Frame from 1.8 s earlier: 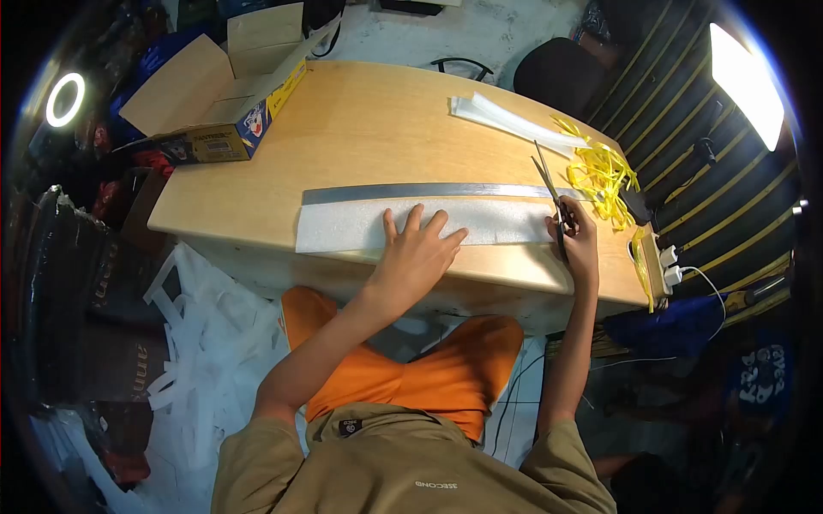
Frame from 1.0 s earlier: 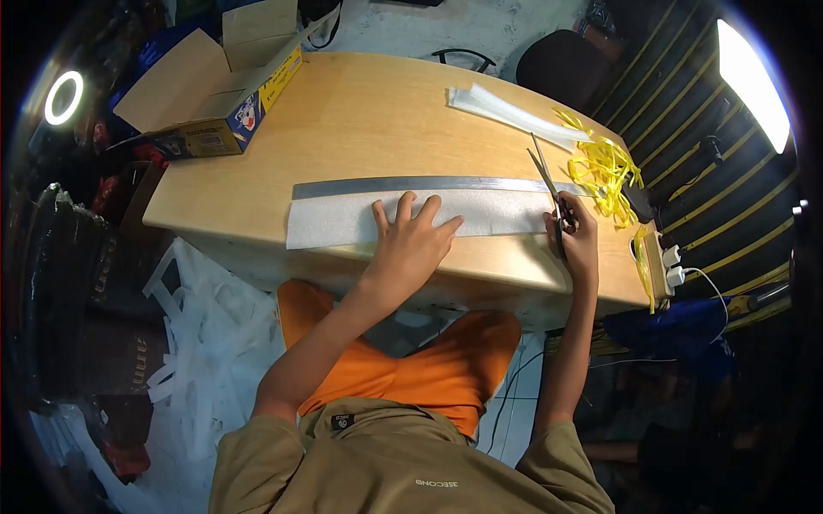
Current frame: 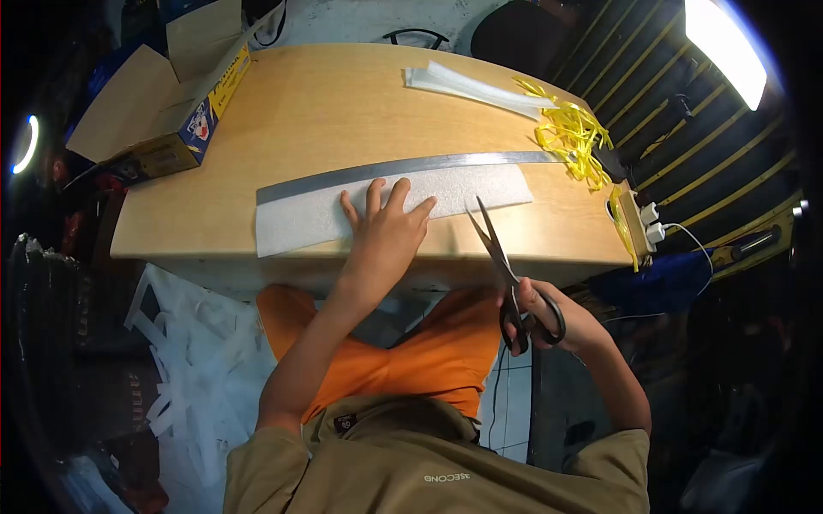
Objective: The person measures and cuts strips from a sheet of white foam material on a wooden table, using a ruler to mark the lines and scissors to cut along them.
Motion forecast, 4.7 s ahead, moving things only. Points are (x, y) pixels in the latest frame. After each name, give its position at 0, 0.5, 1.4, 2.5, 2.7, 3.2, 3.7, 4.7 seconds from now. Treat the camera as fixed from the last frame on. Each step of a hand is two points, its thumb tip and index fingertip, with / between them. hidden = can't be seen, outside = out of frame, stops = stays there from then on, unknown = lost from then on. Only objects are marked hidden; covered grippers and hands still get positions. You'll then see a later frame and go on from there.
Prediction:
black-handled scissors: (509, 278) (496, 272) (482, 247) (481, 242) (481, 241) (477, 238) (474, 237) (474, 232)
right hand: (522, 275)/(502, 308) (502, 264)/(489, 299) (479, 243)/(478, 275) (478, 234)/(478, 269) (476, 232)/(476, 267) (469, 229)/(473, 265) stops

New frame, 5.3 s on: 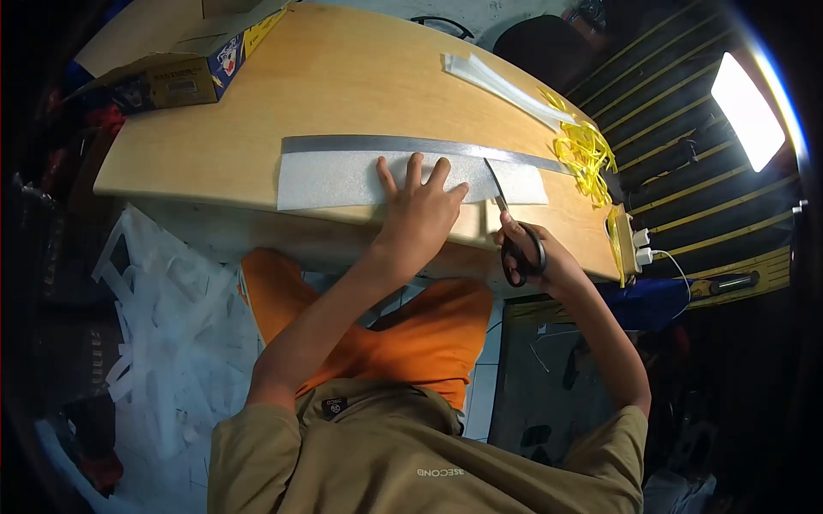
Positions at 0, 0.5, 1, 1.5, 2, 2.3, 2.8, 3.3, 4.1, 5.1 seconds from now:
black-handled scissors: (507, 218) (509, 213) (532, 235) (574, 172) (525, 183) (514, 180) (553, 389) hidden hidden hidden
wide white foam strip: (410, 176) (406, 177) (392, 183) (378, 196) (381, 199) (373, 203) (525, 0) (523, 95) (505, 90) (505, 90)
small white foam offcut: hidden hidden (535, 187) (526, 186) (532, 190) (539, 188) (546, 376) hidden hidden hidden
left hand: (452, 205)/(462, 188) (452, 205)/(462, 188) (457, 217)/(464, 191) (421, 240)/(440, 207) (400, 236)/(435, 214) (373, 228)/(411, 212) (529, 14)/(562, 11) (528, 119)/(539, 104) (315, 397)/(309, 388) (238, 384)/(237, 384)
right hand: (506, 211)/(500, 244) (507, 204)/(500, 240) (536, 229)/(521, 261) (552, 173)/(548, 172) (521, 218)/(536, 194) (527, 208)/(530, 185) (542, 392)/(556, 389) (460, 416)/(468, 414) (486, 346)/(494, 341) (480, 348)/(486, 341)

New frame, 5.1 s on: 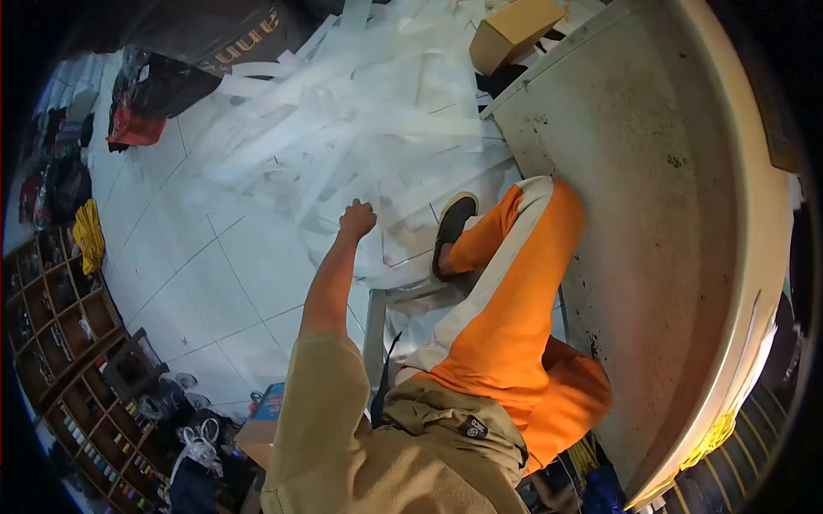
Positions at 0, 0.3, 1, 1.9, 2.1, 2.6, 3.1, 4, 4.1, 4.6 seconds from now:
black-handled scissors: hidden hidden hidden hidden hidden hidden (589, 460) outside outside (705, 473)
long white foam strip: (414, 126) (414, 126) (414, 126) (414, 126) (414, 126) (434, 130) hidden (705, 465) (703, 470) (699, 442)
thin white foam strip: hidden (440, 204) (442, 205) (454, 192) hidden hidden hidden hidden hidden hidden
left hand: (372, 217)/(368, 213) (387, 225)/(388, 226) (387, 228)/(372, 213) (385, 154)/(384, 150) (401, 136)/(405, 114) (405, 162)/(402, 133) (314, 215)/outside (691, 437)/(710, 435) (688, 444)/(708, 443) (678, 449)/(698, 449)
right hand: (558, 441)/(564, 440) (561, 447)/(567, 446) (570, 465)/(576, 466) (567, 443)/(572, 444) (584, 449)/(590, 450) (588, 463)/(594, 463) (597, 449)/(598, 452) outside outside (707, 465)/(709, 459)

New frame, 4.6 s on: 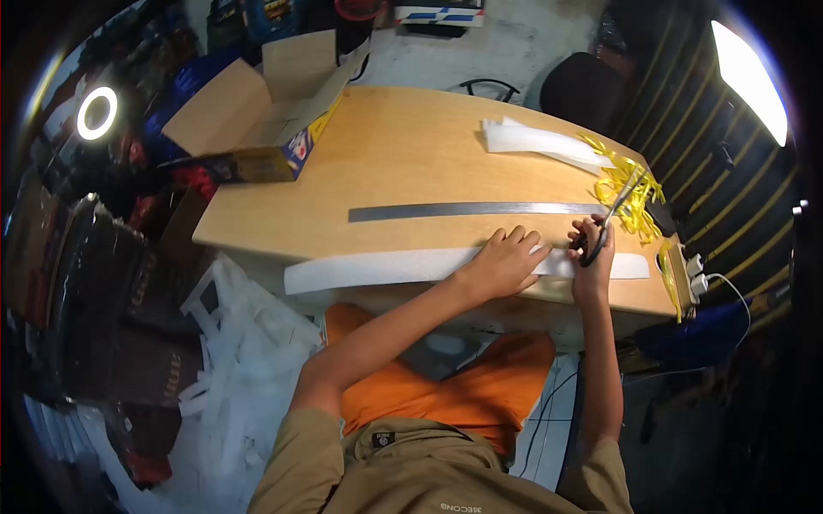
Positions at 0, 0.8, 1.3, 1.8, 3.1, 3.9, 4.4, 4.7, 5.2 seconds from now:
black-handled scissors: (608, 218) (623, 236) (571, 235) (575, 229) (576, 230) (577, 228) (581, 228) (581, 222) (563, 211)
long white foam strip: (489, 263) (491, 251) (500, 245) (500, 242) (504, 233) (516, 227) (512, 225) (515, 224) (509, 226)
left hand: (533, 279)/(548, 246) (436, 264)/(462, 237) (482, 257)/(484, 228) (481, 250)/(484, 226) unknown
right hand: (589, 221)/(593, 215) (598, 235)/(610, 226) (560, 248)/(571, 230) (561, 246)/(572, 228) (560, 247)/(574, 228) (560, 247)/(575, 229) (561, 245)/(576, 229) (565, 240)/(577, 223) (558, 233)/(573, 216)

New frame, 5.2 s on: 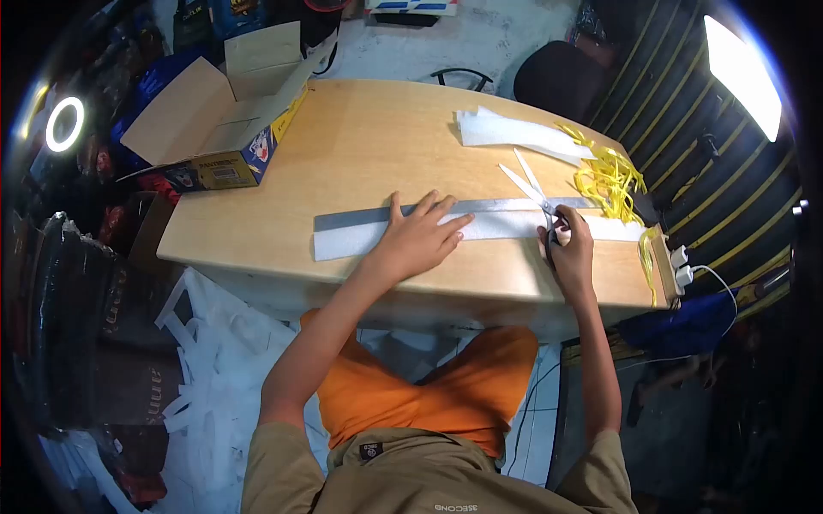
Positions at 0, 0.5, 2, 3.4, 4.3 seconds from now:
black-handled scissors: (545, 207) (538, 186) (519, 208) (515, 303) (511, 300)
left hand: (457, 237)/(466, 216) (439, 241)/(452, 221) (476, 238)/(458, 215) (481, 242)/(481, 222) (481, 241)/(481, 222)
right hand: (541, 231)/(556, 212) (539, 208)/(548, 189) (512, 234)/(522, 205) (519, 296)/(500, 331) (547, 296)/(491, 305)

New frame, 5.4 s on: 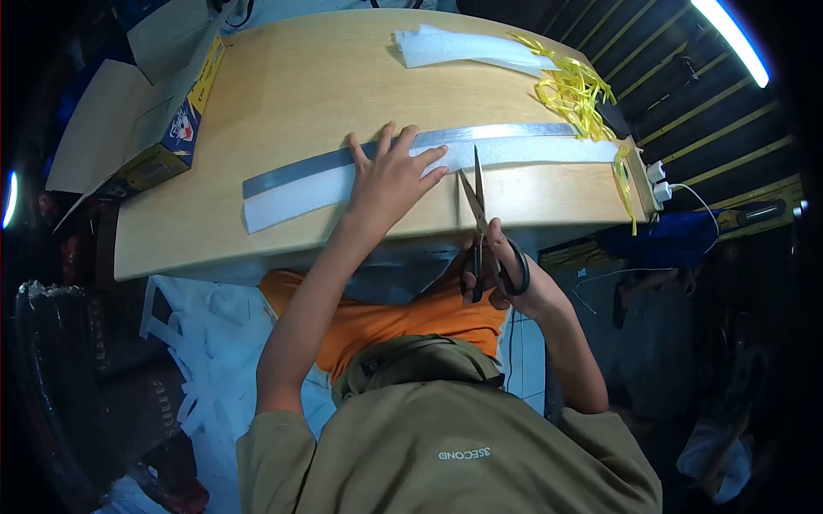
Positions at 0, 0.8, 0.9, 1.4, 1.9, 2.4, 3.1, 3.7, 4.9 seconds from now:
black-handled scissors: (484, 229) (477, 230) (476, 230) (477, 229) (476, 222) (474, 220) (474, 217) (472, 208) (492, 170)
long white foam strip: (437, 158) (430, 160) (428, 160) (426, 161) (424, 162) (422, 163) (420, 162) (420, 162) (414, 164)
right hand: (495, 219)/(468, 250) (468, 232)/(471, 263) (466, 230)/(472, 263) (465, 234)/(476, 266) (466, 223)/(474, 253) (467, 215)/(471, 251) (464, 213)/(475, 252) (461, 197)/(473, 242) (474, 147)/(504, 189)

